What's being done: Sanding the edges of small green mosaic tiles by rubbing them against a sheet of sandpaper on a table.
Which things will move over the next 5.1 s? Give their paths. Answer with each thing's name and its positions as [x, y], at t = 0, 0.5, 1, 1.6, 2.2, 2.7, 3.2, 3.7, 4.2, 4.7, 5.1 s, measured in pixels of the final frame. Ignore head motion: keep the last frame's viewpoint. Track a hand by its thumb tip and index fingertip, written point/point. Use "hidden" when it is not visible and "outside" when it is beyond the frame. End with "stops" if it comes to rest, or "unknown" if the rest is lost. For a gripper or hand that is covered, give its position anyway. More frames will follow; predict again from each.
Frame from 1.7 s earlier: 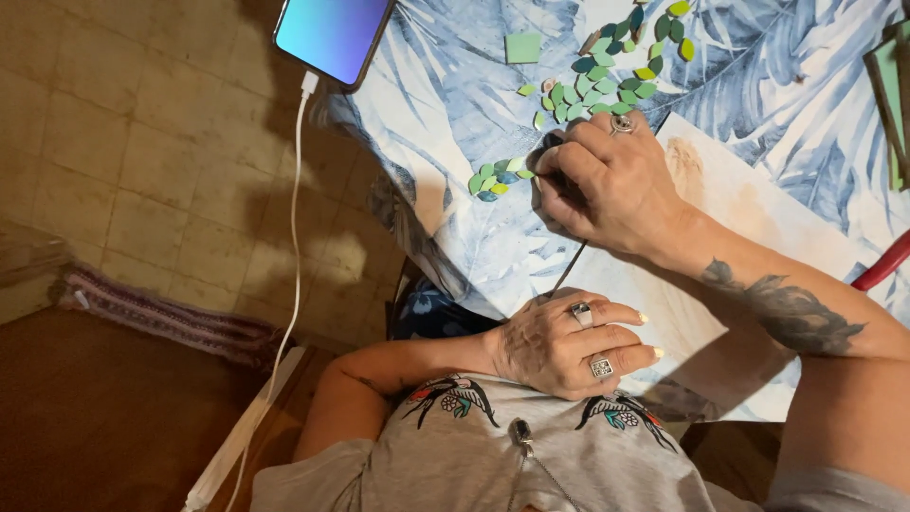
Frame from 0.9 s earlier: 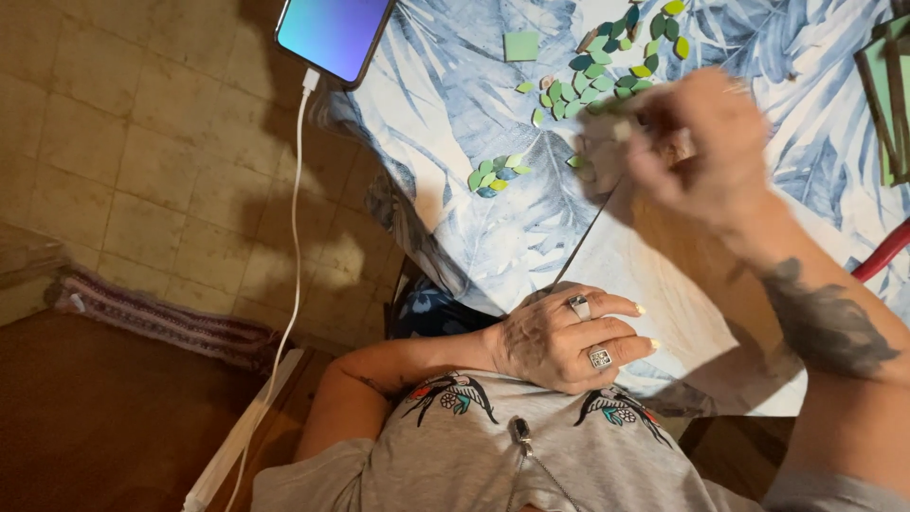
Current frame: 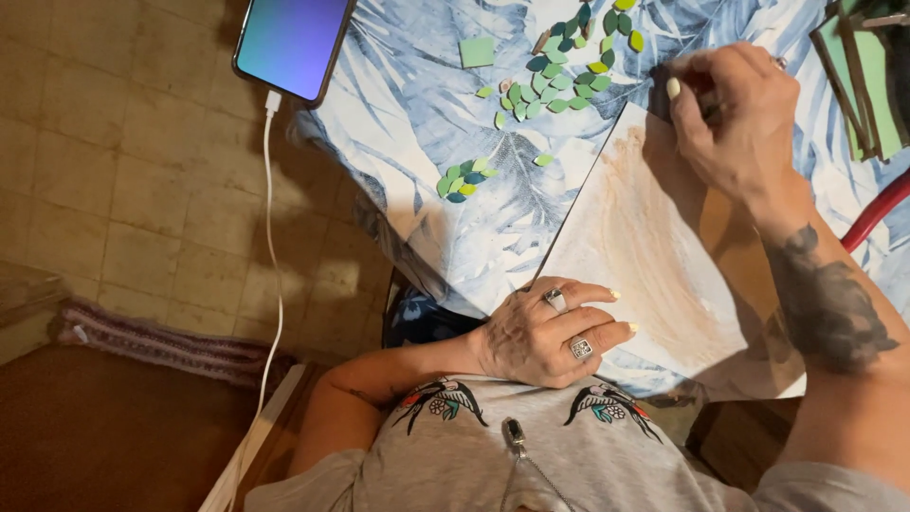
dark green leaf-shaped tile: [610, 21] [610, 21] hidden hidden [644, 306] [652, 323] [653, 324] hidden hidden hidden hidden
left hand: [595, 336]/[625, 329] [598, 333]/[624, 327] [597, 333]/[621, 327] [607, 329]/[636, 309] [670, 354]/[694, 342] [684, 393]/[711, 379] [687, 388]/[710, 369] [657, 399]/[675, 365] [636, 422]/[661, 360] [642, 433]/[665, 368] [640, 433]/[661, 364]
right hand: [687, 88]/[675, 72] [660, 50]/[651, 37] [622, 23]/[615, 16] [656, 133]/[649, 140] [672, 322]/[703, 317] [687, 353]/[714, 346] [709, 380]/[694, 399] [711, 362]/[708, 359] [672, 271]/[679, 281] [711, 373]/[723, 375] [645, 209]/[657, 201]

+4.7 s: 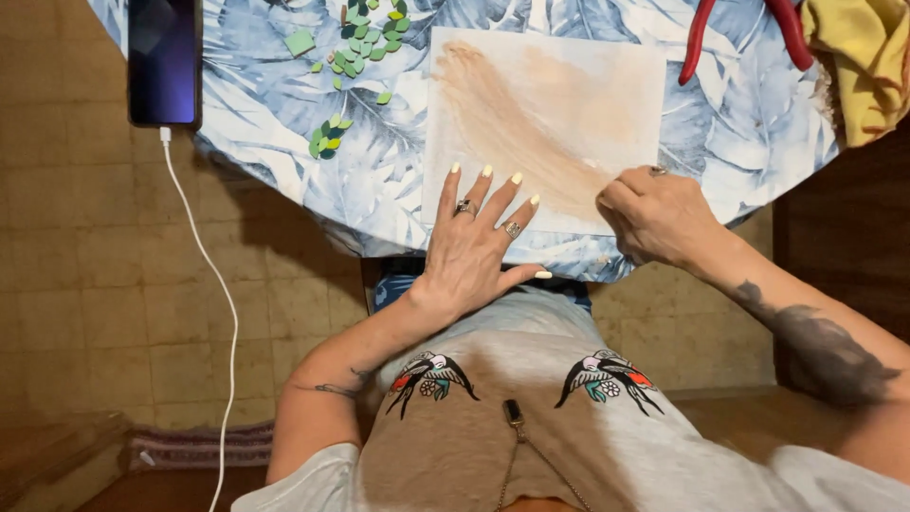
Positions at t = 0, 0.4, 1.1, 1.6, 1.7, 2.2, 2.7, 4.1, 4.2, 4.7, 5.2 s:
left hand: [546, 273]/[533, 203] [546, 275]/[532, 204] [541, 277]/[528, 205] [537, 276]/[524, 206] [537, 278]/[524, 208] [538, 273]/[525, 206] [536, 273]/[524, 206] [534, 256]/[532, 205] [537, 259]/[533, 205] [539, 267]/[529, 204] [543, 270]/[533, 209]
right hand: [603, 206]/[616, 205] [464, 87]/[476, 79] [465, 78]/[476, 82] [565, 184]/[569, 179] [501, 149]/[512, 146] [601, 194]/[615, 195] [489, 99]/[504, 110] [460, 74]/[478, 80] [464, 75]/[482, 81] [521, 168]/[530, 168] [599, 221]/[600, 209]

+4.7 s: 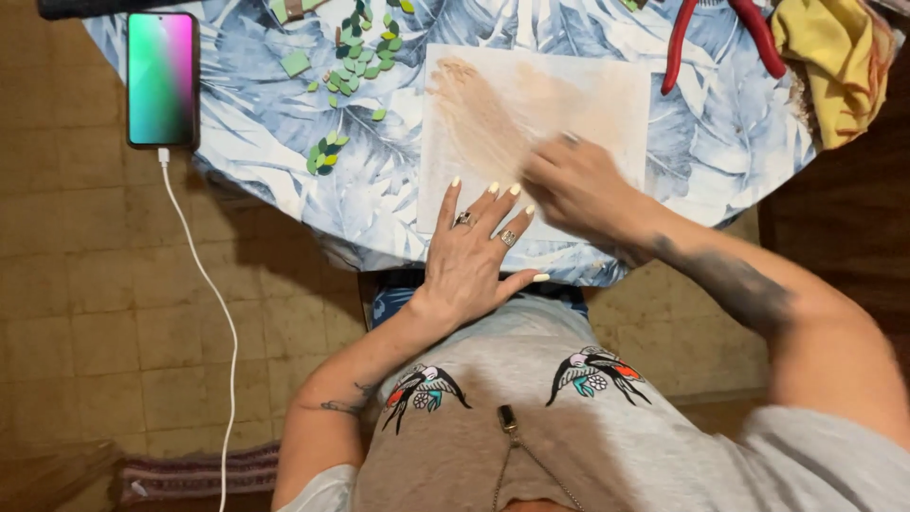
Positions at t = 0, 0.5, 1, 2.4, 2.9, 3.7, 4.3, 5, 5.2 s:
left hand: [542, 273]/[530, 212] [546, 276]/[533, 217] [550, 222]/[553, 174] [531, 280]/[532, 226] [531, 287]/[532, 227] [535, 293]/[530, 227] [532, 290]/[532, 225] [536, 255]/[528, 210] [548, 220]/[551, 177]
right hand: [520, 178]/[528, 178] [597, 227]/[598, 215] [555, 187]/[559, 209] [492, 158]/[497, 155] [477, 142]/[483, 136] [460, 103]/[476, 114] [536, 195]/[542, 190] [642, 208]/[635, 191] [565, 199]/[573, 211]

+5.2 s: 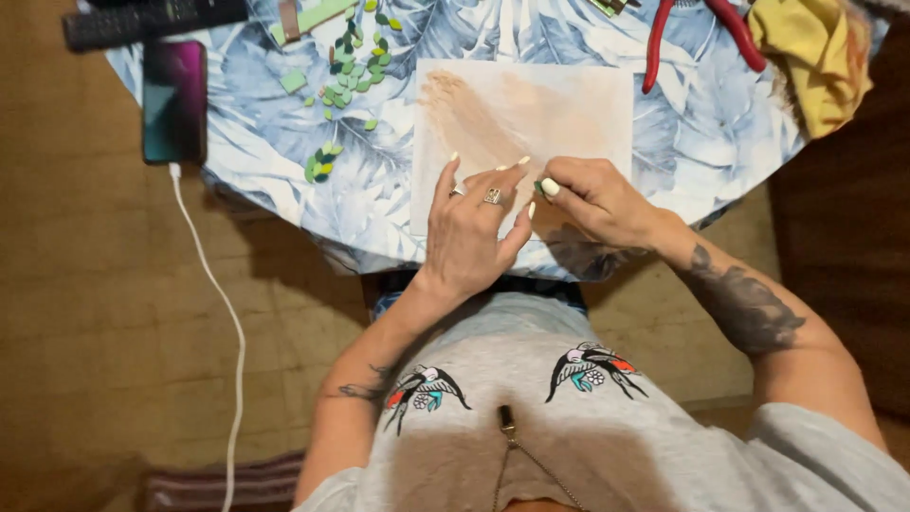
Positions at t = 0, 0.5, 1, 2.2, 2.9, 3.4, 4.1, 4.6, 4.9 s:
dark green leaf-shaped tile: [540, 186] [534, 187] hidden hidden hidden hidden hidden hidden [476, 164]
left hand: [528, 210]/[528, 168] [531, 203]/[534, 180] [524, 271]/[519, 221] [511, 286]/[508, 222] [510, 285]/[502, 219] [510, 285]/[499, 216] [515, 249]/[502, 201] [468, 149]/[477, 159] [456, 154]/[485, 152]
right hand: [546, 191]/[556, 203] [539, 185]/[545, 204] [553, 208]/[560, 207] [471, 162]/[478, 159] [426, 125]/[443, 124] [479, 173]/[493, 179] [581, 172]/[585, 165] [483, 157]/[474, 177] [486, 156]/[474, 174]

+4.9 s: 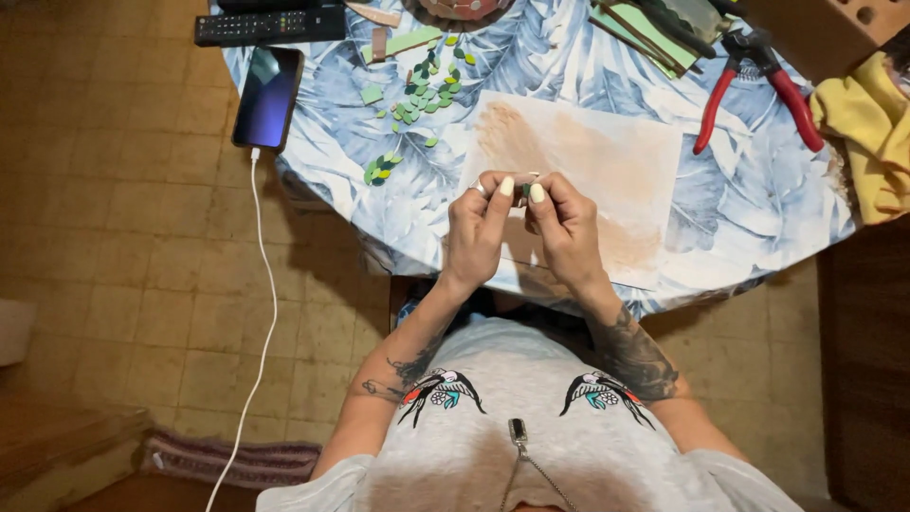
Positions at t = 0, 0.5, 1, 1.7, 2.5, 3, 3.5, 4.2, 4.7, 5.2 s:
dark green leaf-shaped tile: [525, 191] [527, 197] hidden hidden hidden [533, 208] [534, 207] [534, 212] [533, 211] hidden
left hand: [508, 177]/[534, 181] [526, 209]/[532, 186] [534, 286]/[532, 242] [532, 300]/[528, 244] [544, 251]/[540, 219] [529, 197]/[536, 204] [523, 220]/[538, 197] [527, 222]/[533, 204] [528, 225]/[528, 206] [541, 249]/[536, 224]
right hand: [535, 185]/[521, 200] [534, 194]/[525, 214] [556, 215]/[564, 211] [586, 247]/[594, 241] [630, 211]/[638, 213] [543, 204]/[531, 224] [541, 203]/[532, 225] [558, 200]/[535, 222] [542, 209]/[530, 231] [557, 215]/[558, 226]

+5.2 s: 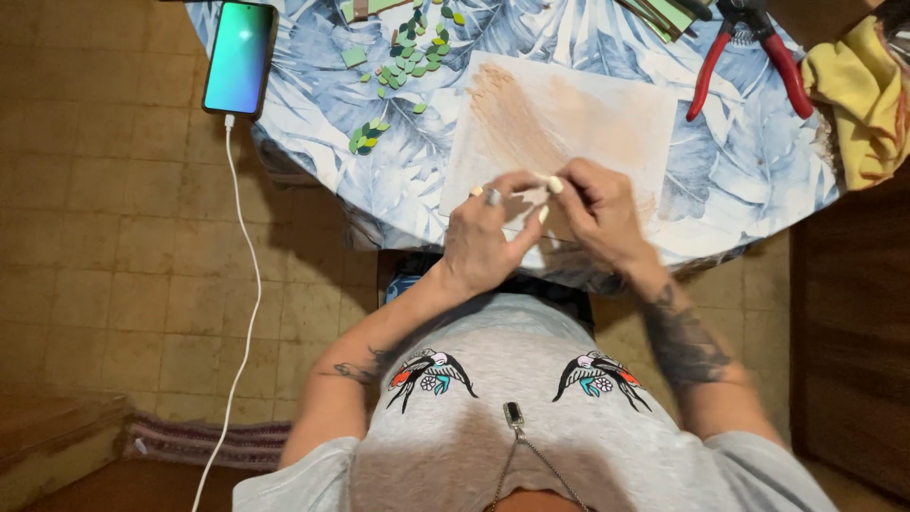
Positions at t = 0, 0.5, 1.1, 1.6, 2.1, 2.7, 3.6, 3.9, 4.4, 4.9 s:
left hand: [537, 214]/[532, 187] [545, 265]/[542, 213] [546, 270]/[538, 212] [542, 272]/[535, 212] [543, 276]/[537, 214] [543, 276]/[535, 213] [545, 277]/[535, 212] [544, 280]/[535, 212] [533, 176]/[549, 143] [536, 183]/[547, 155]
right hand: [553, 178]/[554, 190] [517, 163]/[524, 149] [577, 199]/[591, 194] [536, 173]/[547, 167] [476, 111]/[488, 105] [516, 165]/[525, 161] [471, 96]/[484, 93] [597, 201]/[580, 193] [559, 143]/[557, 175] [555, 153]/[557, 183]

